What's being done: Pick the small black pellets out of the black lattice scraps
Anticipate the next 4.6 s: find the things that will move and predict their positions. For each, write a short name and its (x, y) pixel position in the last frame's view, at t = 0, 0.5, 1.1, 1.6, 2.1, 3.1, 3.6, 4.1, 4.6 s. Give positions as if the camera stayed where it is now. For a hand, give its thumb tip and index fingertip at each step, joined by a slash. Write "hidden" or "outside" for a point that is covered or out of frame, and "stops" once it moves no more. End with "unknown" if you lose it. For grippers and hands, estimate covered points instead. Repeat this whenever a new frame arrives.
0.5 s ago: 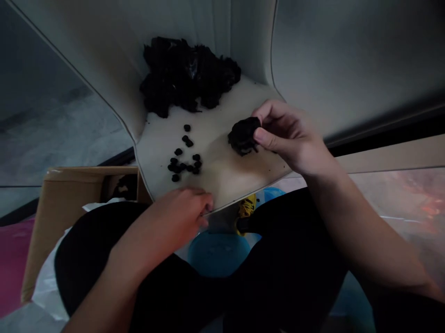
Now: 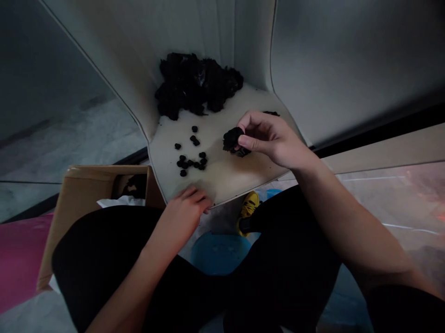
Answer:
black lattice scrap: (235, 141) (240, 137) (248, 128) (246, 112) (227, 110) (237, 123) (243, 127) (248, 122) (264, 116)
left hand: (199, 207)/(205, 214) (203, 201)/(214, 207) (217, 185)/(223, 191) (256, 153)/(262, 152) (260, 153)/(270, 155) (251, 123)/(238, 134) (266, 141)/(247, 141) (250, 128)/(247, 144) (201, 128)/(204, 126)
right hand: (234, 145)/(243, 141) (240, 141)/(247, 137) (243, 119)/(255, 123) (252, 98)/(246, 108) (228, 83)/(227, 98) (232, 133)/(248, 138) (240, 136)/(252, 140) (253, 116)/(253, 127) (280, 96)/(280, 113)

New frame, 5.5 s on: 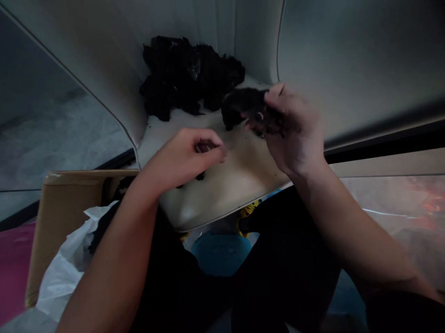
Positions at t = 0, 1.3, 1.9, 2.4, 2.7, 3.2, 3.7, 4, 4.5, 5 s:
black lattice scrap: (247, 107) (247, 113) (241, 122) (241, 120) (249, 115) (268, 109) (226, 128) (227, 128) (235, 128) (238, 128)
left hand: (223, 152)/(226, 159) (224, 115)/(228, 135) (265, 126)/(233, 130) (258, 127)/(245, 137) (230, 124)/(243, 126) (190, 129)/(194, 129) (206, 158)/(210, 153) (236, 128)/(227, 141) (241, 137)/(233, 131) (266, 147)/(241, 136)
right hand: (260, 89)/(270, 109) (256, 122)/(264, 126) (240, 125)/(248, 126) (240, 116)/(250, 128) (260, 97)/(262, 111) (281, 83)/(286, 96) (231, 131)/(240, 133) (228, 143)/(240, 138) (227, 130)/(244, 134) (232, 138)/(247, 141)

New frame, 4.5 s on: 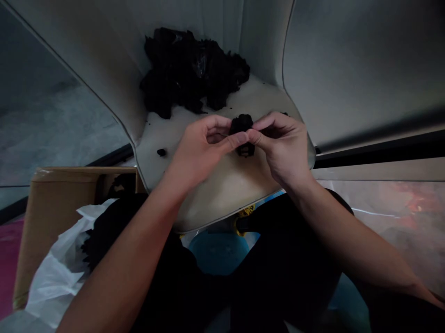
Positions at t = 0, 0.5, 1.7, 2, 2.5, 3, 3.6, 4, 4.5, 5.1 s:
black lattice scrap: (242, 130) (246, 131) (242, 132) (238, 136) (244, 139) (246, 140) (255, 140) (272, 128) (268, 83) (250, 154)
left hand: (248, 139)/(240, 133) (274, 151)/(248, 139) (193, 159)/(205, 158) (234, 141)/(230, 150) (248, 135)/(240, 140) (259, 138)/(245, 148) (223, 140)/(242, 138) (185, 138)/(199, 133) (206, 157)/(208, 151) (245, 158)/(240, 143)
right hand: (235, 132)/(250, 136) (242, 141)/(254, 143) (258, 117)/(262, 130) (240, 138)/(255, 142) (241, 137)/(266, 126) (240, 144)/(280, 125) (260, 135)/(296, 119) (284, 112)/(310, 104) (287, 104)/(319, 92) (249, 172)/(261, 158)

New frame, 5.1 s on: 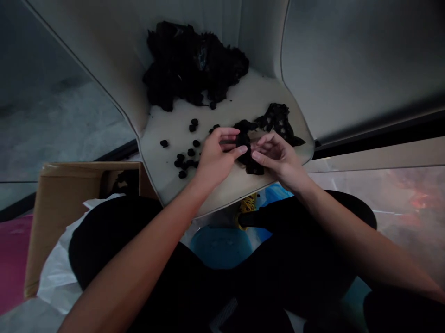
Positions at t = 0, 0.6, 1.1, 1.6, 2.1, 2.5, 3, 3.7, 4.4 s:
black lattice scrap: (248, 143) (254, 147) (255, 143) (253, 141) (259, 143) (243, 143) (237, 138) (241, 141) (245, 132)
left hand: (244, 148)/(239, 133) (264, 151)/(251, 147) (243, 147)/(249, 145) (225, 148)/(237, 147) (172, 134)/(183, 122) (190, 155)/(199, 151) (213, 105)/(213, 104) (186, 158)/(181, 151) (238, 114)/(236, 131)
right hand: (248, 159)/(259, 147) (247, 145)/(279, 140) (259, 146)/(287, 131) (261, 146)/(287, 133) (265, 136)/(292, 125) (248, 133)/(267, 125) (235, 128)/(253, 120) (241, 135)/(255, 123) (249, 124)/(264, 112)

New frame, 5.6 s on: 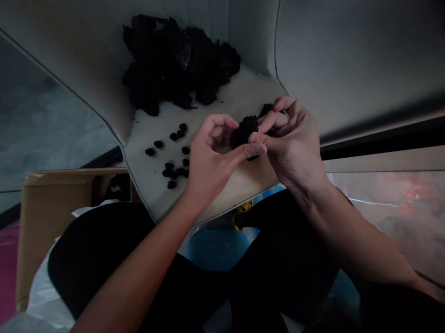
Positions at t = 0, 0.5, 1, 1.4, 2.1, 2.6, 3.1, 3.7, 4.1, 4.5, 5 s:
black lattice scrap: (247, 134) (240, 144) (254, 139) (250, 129) (226, 138) (252, 139) (242, 135) (244, 129) (258, 137) (258, 139) (268, 137)
left hand: (278, 144)/(236, 131) (265, 153)/(236, 136) (263, 159)/(245, 135) (229, 141)/(232, 124) (195, 144)/(210, 144) (172, 153)/(179, 149) (209, 139)/(208, 153) (256, 129)/(246, 137) (277, 137)/(261, 141) (294, 156)/(260, 154) (282, 159)/(276, 148)
right hand: (238, 133)/(276, 113) (231, 150)/(266, 119) (257, 141)/(278, 115) (261, 136)/(281, 115) (237, 145)/(268, 121) (273, 138)/(297, 109) (249, 131)/(272, 121) (241, 150)/(257, 140) (250, 142)/(272, 150) (253, 149)/(280, 156) (269, 149)/(279, 145)

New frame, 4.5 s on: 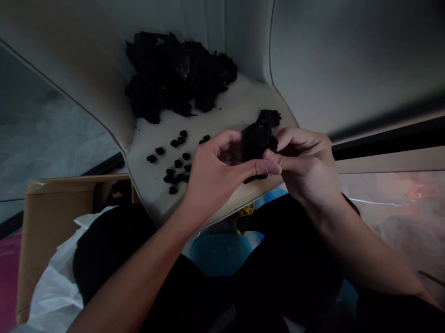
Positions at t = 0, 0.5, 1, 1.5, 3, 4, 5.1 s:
black lattice scrap: (257, 145) (265, 143) (272, 141) (242, 148) (237, 138) (245, 131) (303, 112)
left hand: (291, 161)/(258, 159) (280, 163)/(273, 153) (252, 148)/(253, 150) (238, 150)/(229, 169) (242, 135)/(233, 139) (265, 152)/(239, 150) (165, 105)/(178, 108)
right hand: (251, 155)/(278, 160) (267, 155)/(276, 151) (286, 152)/(289, 152) (250, 154)/(254, 158) (233, 154)/(249, 148) (233, 139)/(265, 145) (315, 92)/(314, 106)

